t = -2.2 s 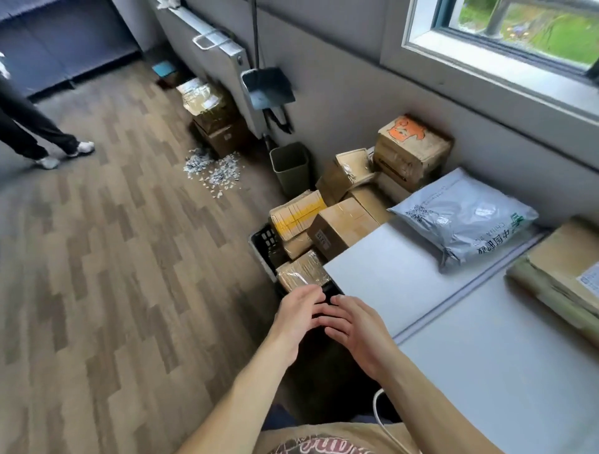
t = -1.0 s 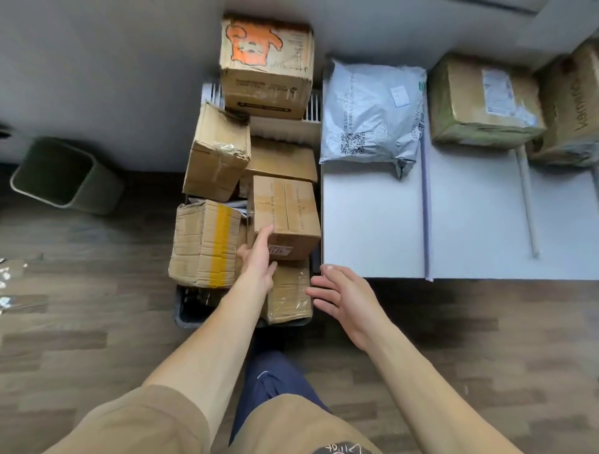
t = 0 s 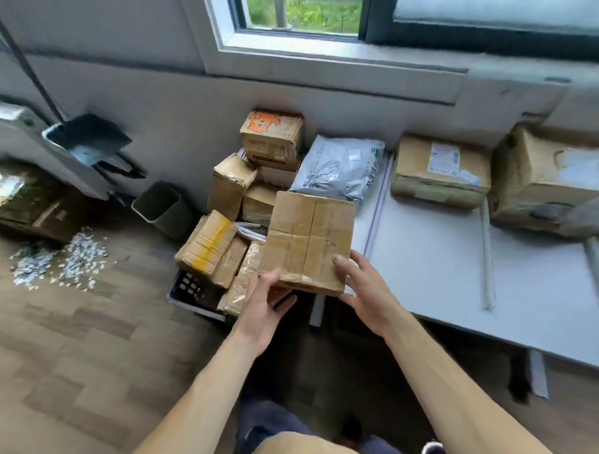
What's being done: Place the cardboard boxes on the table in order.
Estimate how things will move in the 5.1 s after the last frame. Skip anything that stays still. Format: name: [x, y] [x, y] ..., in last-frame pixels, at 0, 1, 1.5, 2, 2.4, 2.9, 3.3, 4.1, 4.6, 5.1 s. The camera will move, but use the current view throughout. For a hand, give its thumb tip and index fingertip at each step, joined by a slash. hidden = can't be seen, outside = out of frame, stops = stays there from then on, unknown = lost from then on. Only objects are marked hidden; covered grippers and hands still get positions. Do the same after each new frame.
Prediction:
small brown cardboard box with white shipping label: [308, 242] [491, 161] [468, 126] [464, 150] [506, 101] [558, 57] [534, 123] [563, 250] [592, 285] outside
left hand: [280, 271]/[285, 265] [567, 83]/[541, 137] [561, 188]/[492, 47] [558, 240]/[473, 46] outside/[515, 77] outside outside outside outside outside
right hand: [330, 256]/[340, 248] [595, 262]/outside outside outside/[560, 159] outside outside outside outside outside outside

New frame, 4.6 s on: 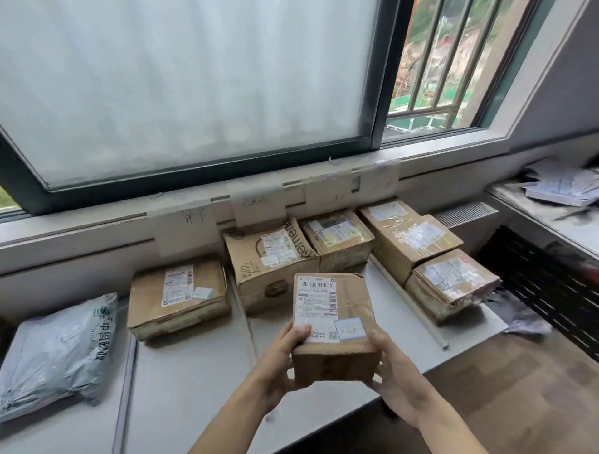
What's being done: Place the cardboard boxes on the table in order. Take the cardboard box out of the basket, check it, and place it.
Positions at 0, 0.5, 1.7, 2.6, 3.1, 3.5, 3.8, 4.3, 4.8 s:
small brown cardboard box with white shipping label: [334, 326] [374, 291] [356, 276] [352, 280] stops
left hand: [309, 329]/[315, 327] [338, 281]/[340, 283] [355, 282]/[350, 277] [254, 372]/[243, 370] outside outside outside outside outside
right hand: [362, 331]/[354, 321] [380, 300]/[391, 301] [364, 288]/[364, 294] [286, 342]/[279, 355] outside outside outside outside outside

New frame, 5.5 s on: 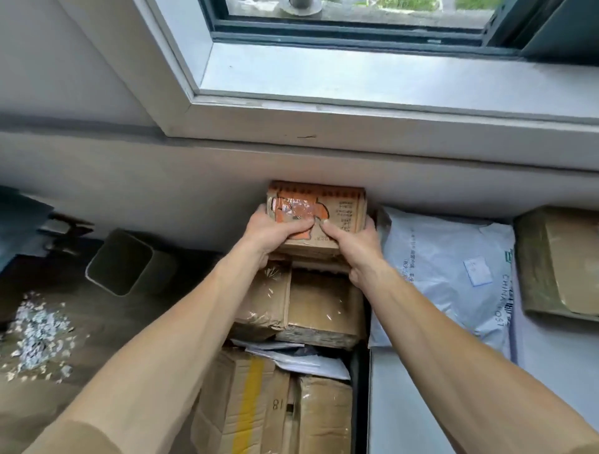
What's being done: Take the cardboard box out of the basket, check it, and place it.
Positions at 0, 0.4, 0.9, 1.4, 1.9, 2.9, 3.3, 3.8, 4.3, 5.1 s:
cardboard box with orange cartoon print: [315, 218] [315, 218] [320, 240] [411, 295] hidden hidden hidden hidden hidden hidden
left hand: [316, 223]/[289, 213] [313, 223]/[289, 211] [322, 254]/[291, 231] [391, 293]/[314, 221] unknown
right hand: [318, 220]/[345, 212] [319, 221]/[344, 213] [326, 251]/[348, 226] [415, 308]/[461, 240] unknown

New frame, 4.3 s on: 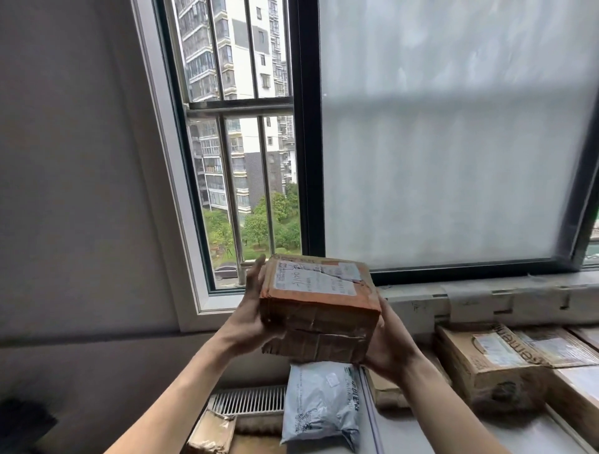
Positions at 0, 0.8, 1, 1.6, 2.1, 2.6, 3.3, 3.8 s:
cardboard box with orange cartoon print: [318, 305] [308, 268] [290, 269] [323, 280] [373, 336] [402, 293] [478, 359] outside
left hand: [285, 331]/[266, 256] [265, 254]/[285, 254] [242, 249]/[273, 249] [301, 271]/[231, 240] [361, 304]/[334, 229] [377, 273]/[335, 218] [454, 328]/[407, 285] outside
right hand: [370, 290]/[335, 299] [320, 327]/[330, 309] [330, 316]/[341, 293] [342, 278]/[358, 249] [381, 265]/[339, 230] [439, 245]/[394, 216] [508, 299]/[452, 288] outside

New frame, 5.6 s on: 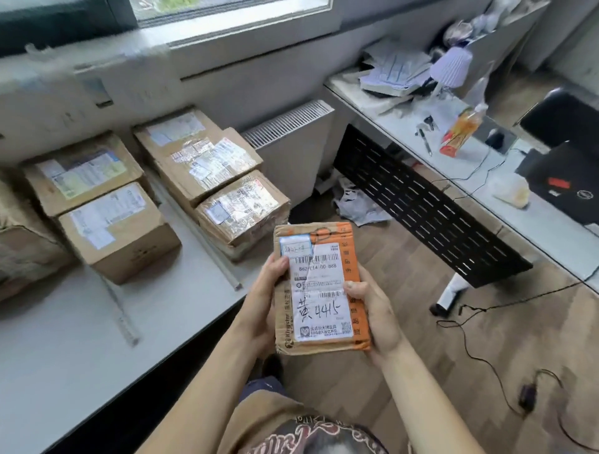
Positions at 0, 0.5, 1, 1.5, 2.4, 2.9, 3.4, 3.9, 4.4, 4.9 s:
cardboard box with orange cartoon print: [320, 288] [288, 224] [261, 168] [195, 135] [172, 120] [165, 112] stops

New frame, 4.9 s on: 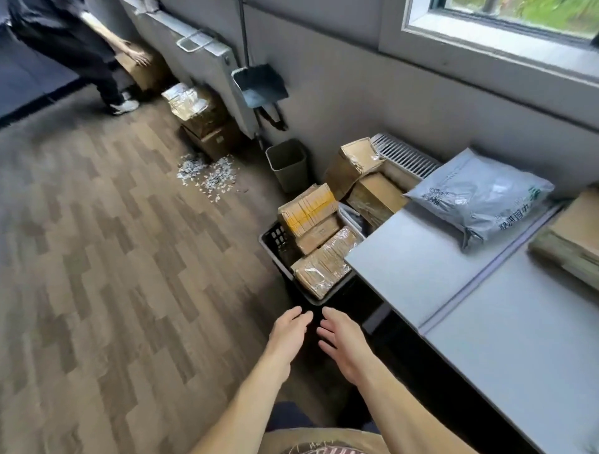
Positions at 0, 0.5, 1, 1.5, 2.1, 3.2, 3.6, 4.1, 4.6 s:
long cardboard box wrapped in clear tape: [326, 263] [326, 263] [326, 263] [332, 256] [320, 226] [451, 225] [445, 192] [503, 207] [467, 296]
left hand: [312, 313]/[303, 307] [302, 270]/[301, 271] [317, 261]/[309, 260] [323, 256]/[314, 266] [312, 234]/[305, 237] [442, 122]/[451, 123] [396, 77]/[433, 132] [399, 66]/[442, 113] [411, 216]/[469, 99]
right hand: [321, 310]/[323, 310] [330, 282]/[337, 289] [313, 272]/[331, 275] [319, 266]/[337, 269] [306, 248]/[324, 237] [486, 307]/[520, 240] [437, 275]/outside outside [552, 292]/outside

